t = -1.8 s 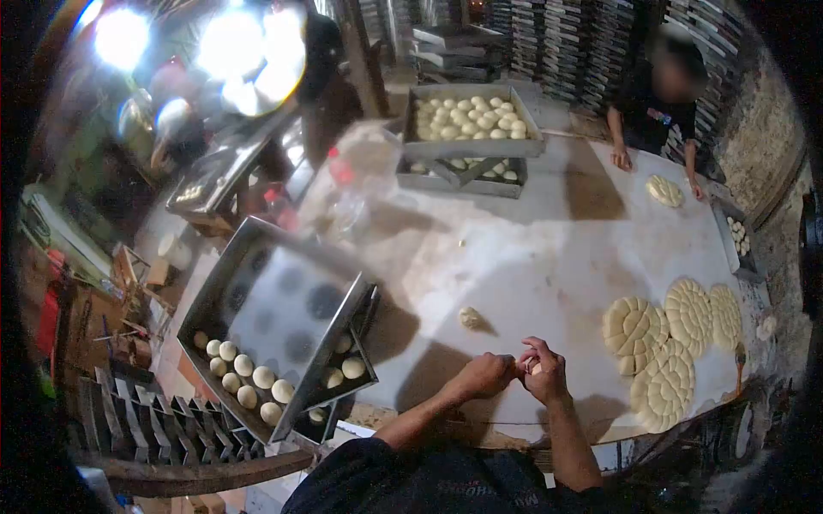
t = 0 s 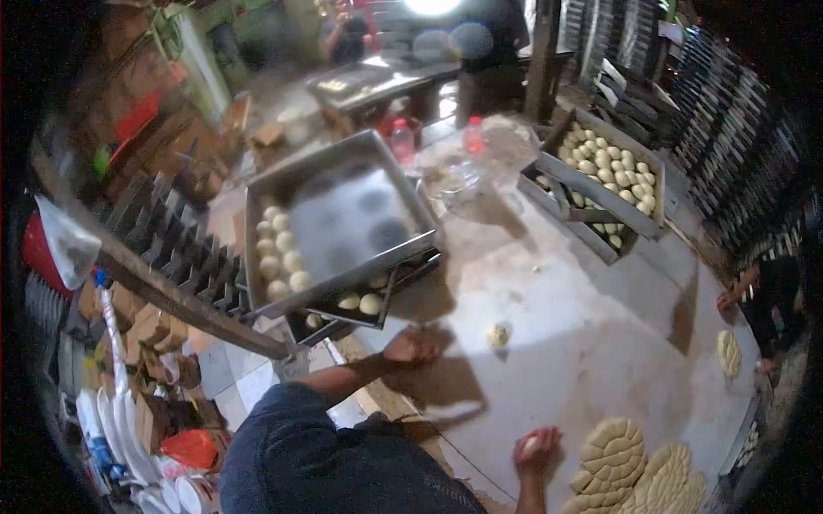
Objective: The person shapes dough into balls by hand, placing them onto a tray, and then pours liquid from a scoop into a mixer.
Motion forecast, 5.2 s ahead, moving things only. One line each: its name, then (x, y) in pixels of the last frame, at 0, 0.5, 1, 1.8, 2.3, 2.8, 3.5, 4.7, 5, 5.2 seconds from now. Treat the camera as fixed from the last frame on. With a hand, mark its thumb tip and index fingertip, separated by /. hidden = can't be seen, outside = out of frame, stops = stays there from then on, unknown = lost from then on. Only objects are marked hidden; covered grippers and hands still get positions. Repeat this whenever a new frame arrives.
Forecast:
dough ball: (418, 347) (397, 392) hidden hidden hidden hidden hidden hidden hidden hidden
dough ball: (531, 445) (519, 450) (323, 213) hidden hidden hidden hidden hidden hidden hidden
dough ball: hidden hidden hidden hidden hidden (588, 480) (497, 463) hidden hidden hidden
dough ball: hidden hidden hidden hidden hidden (567, 449) (515, 468) (526, 461) (529, 459) (515, 442)
left hand: (446, 356)/(452, 345) (393, 395)/(411, 382) (285, 191)/(290, 179) (290, 202)/(305, 170) (549, 481)/(551, 469) (599, 479)/(598, 488) (503, 465)/(499, 459) (493, 371)/(493, 367) (450, 385)/(454, 376) (488, 366)/(490, 360)
right hand: (525, 431)/(530, 431) (519, 437)/(521, 435) (285, 200)/(288, 186) (554, 383)/(552, 385) (543, 498)/(545, 489) (576, 472)/(582, 469) (514, 480)/(514, 473) (549, 433)/(555, 431) (541, 448)/(546, 445) (555, 414)/(559, 414)

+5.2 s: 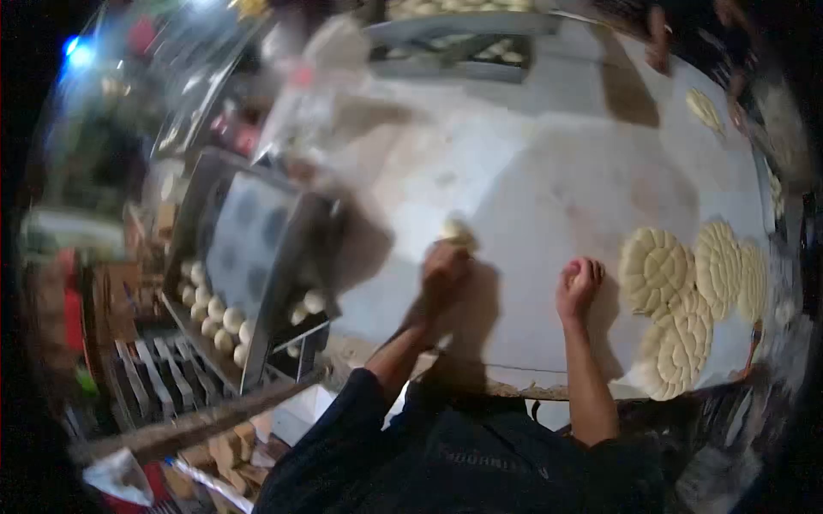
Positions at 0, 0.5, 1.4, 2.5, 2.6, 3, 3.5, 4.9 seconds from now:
dough ball: hidden (245, 335) hidden (238, 295) stops
dough ball: (551, 321) (446, 307) hidden hidden hidden (254, 306) stops
dough ball: hidden hidden hidden (504, 349) (486, 346) hidden hidden hidden
left hand: (466, 271)/(464, 263) (245, 345)/(237, 318) (594, 306)/(589, 288) (519, 358)/(523, 344) (504, 352)/(508, 338) (427, 322)/(423, 310) (426, 312)/(426, 294) (384, 334)/(391, 318)
right hand: (569, 271)/(574, 269) (408, 316)/(412, 301) (618, 323)/(615, 314) (528, 366)/(537, 356) (513, 364)/(532, 351) (575, 351)/(586, 349) (571, 340)/(577, 335) (380, 324)/(389, 322)

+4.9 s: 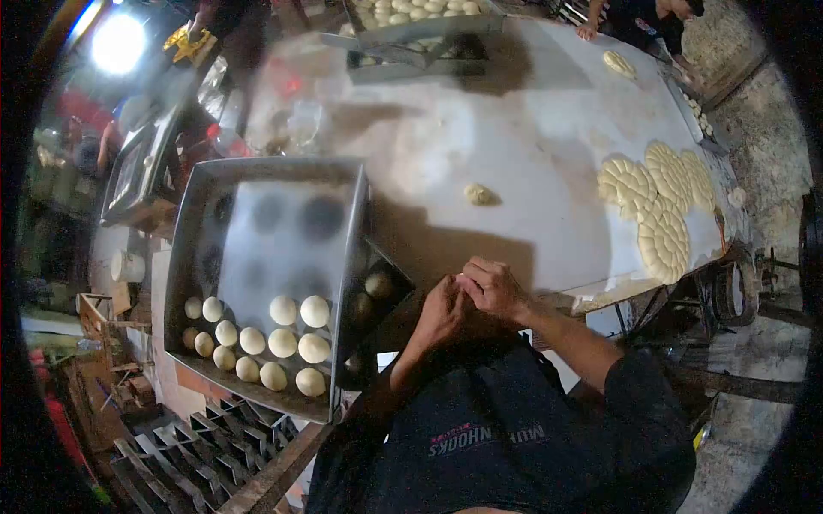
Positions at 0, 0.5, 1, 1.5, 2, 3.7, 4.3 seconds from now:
dough ball: hidden hidden hidden (595, 232) hidden (252, 303) (252, 303)
left hand: (462, 290)/(461, 273) (504, 270)/(499, 280) (574, 241)/(569, 229) (573, 196)/(564, 185) (509, 212)/(502, 206) (443, 356)/(433, 348) (618, 181)/(609, 180)
right hand: (463, 274)/(467, 272) (499, 191)/(502, 184) (565, 238)/(558, 236) (606, 218)/(609, 217) (579, 219)/(583, 212) (422, 202)/(423, 200) (618, 226)/(600, 224)

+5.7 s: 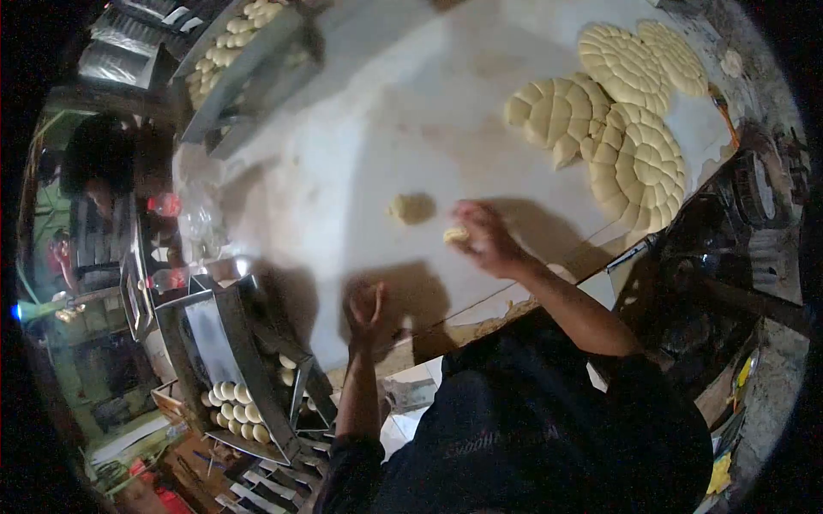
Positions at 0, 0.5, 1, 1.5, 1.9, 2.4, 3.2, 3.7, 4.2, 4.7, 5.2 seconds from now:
dough ball: (366, 302) hidden hidden hidden hidden hidden hidden hidden hidden (197, 381) (197, 381)
dough ball: (457, 235) (505, 221) (489, 210) (473, 200) (453, 200) (421, 201) hidden hidden hidden (208, 382) (208, 382)
dough ball: hidden hidden hidden hidden hidden hidden hidden (541, 91) (479, 132) (399, 295) hidden
dough ball: hidden hidden hidden hidden hidden hidden hidden hidden hidden (456, 290) (537, 255)
left hand: (353, 291)/(360, 290) (357, 241)/(339, 239) (353, 236)/(341, 233) (342, 243)/(339, 245) (325, 255)/(315, 255) (213, 412)/(208, 398) (179, 377)/(145, 337) (548, 104)/(541, 84) (488, 120)/(475, 131) (410, 295)/(398, 275) (361, 290)/(352, 278)
right hand: (453, 238)/(459, 222) (485, 223)/(493, 189) (468, 211)/(469, 200) (462, 187)/(463, 183) (456, 156)/(459, 153) (392, 198)/(399, 197) (276, 265)/(276, 261) (558, 220)/(562, 221) (552, 212)/(557, 214) (448, 295)/(453, 278) (536, 242)/(547, 228)

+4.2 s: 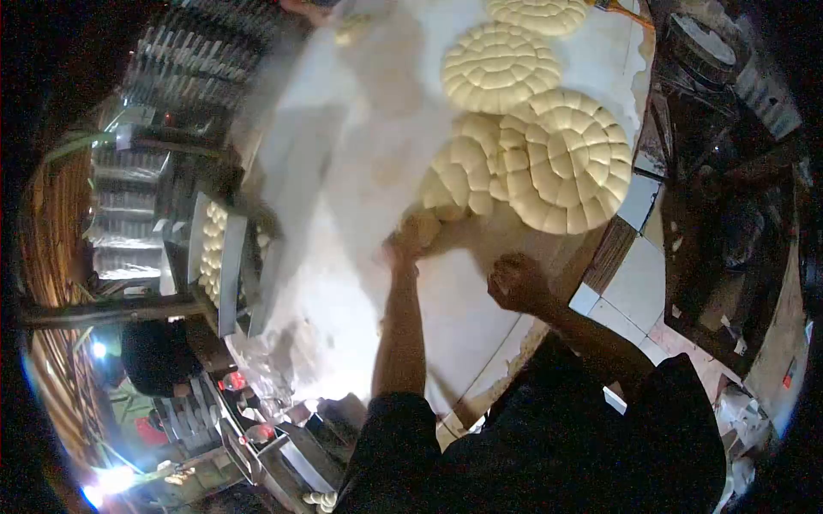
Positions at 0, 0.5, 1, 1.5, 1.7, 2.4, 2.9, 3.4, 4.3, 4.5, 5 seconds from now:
dough ball: (414, 231) (398, 399) hidden hidden hidden (412, 426) hidden hidden hidden hidden (325, 482)
dough ball: hidden (444, 359) (512, 303) (496, 288) (496, 284) (496, 268) (327, 478) hidden hidden hidden (330, 479)
dough ball: hidden hidden hidden hidden hidden hidden hidden hidden (411, 210) (389, 301) (382, 405)
left hand: (412, 219)/(413, 231) (402, 399)/(389, 387) (396, 394)/(387, 387) (398, 382)/(388, 376) (389, 360)/(389, 356) (415, 435)/(403, 420) (325, 486)/(310, 479) (422, 468)/(403, 410) (405, 198)/(406, 199) (389, 296)/(389, 291) (384, 403)/(371, 399)
right hand: (492, 275)/(495, 275) (425, 391)/(433, 372) (493, 306)/(497, 288) (474, 299)/(470, 294) (444, 317)/(440, 311) (472, 282)/(474, 278) (323, 497)/(312, 492) (433, 334)/(436, 331) (495, 278)/(499, 275) (489, 293)/(493, 291) (405, 383)/(420, 356)

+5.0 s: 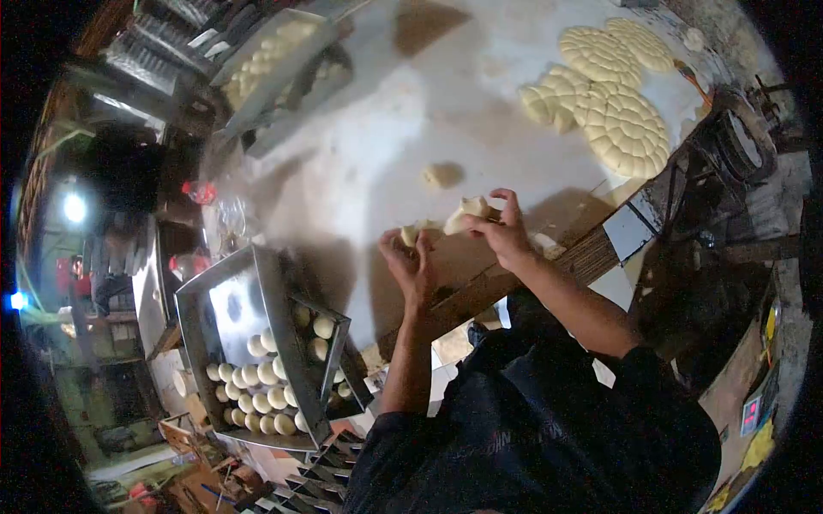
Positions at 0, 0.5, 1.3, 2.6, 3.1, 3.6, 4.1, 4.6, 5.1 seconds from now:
dough ball: (411, 235) hidden hidden hidden hidden hidden (283, 358) (238, 325) hidden
dough ball: (468, 216) hidden hidden (516, 174) (501, 183) (484, 194) (467, 205) (238, 323) hidden
left hand: (419, 231)/(401, 225) (418, 197)/(397, 195) (388, 232)/(375, 228) (449, 176)/(430, 171) (414, 210)/(403, 208) (398, 209)/(391, 207) (303, 361)/(282, 331) (241, 322)/(212, 300) (504, 130)/(502, 116)
right hand: (465, 207)/(484, 193) (513, 166)/(523, 155) (511, 144)/(512, 138) (503, 168)/(513, 168) (503, 165)/(504, 154) (490, 149)/(490, 142) (454, 198)/(459, 203) (257, 317)/(252, 309) (541, 189)/(544, 190)

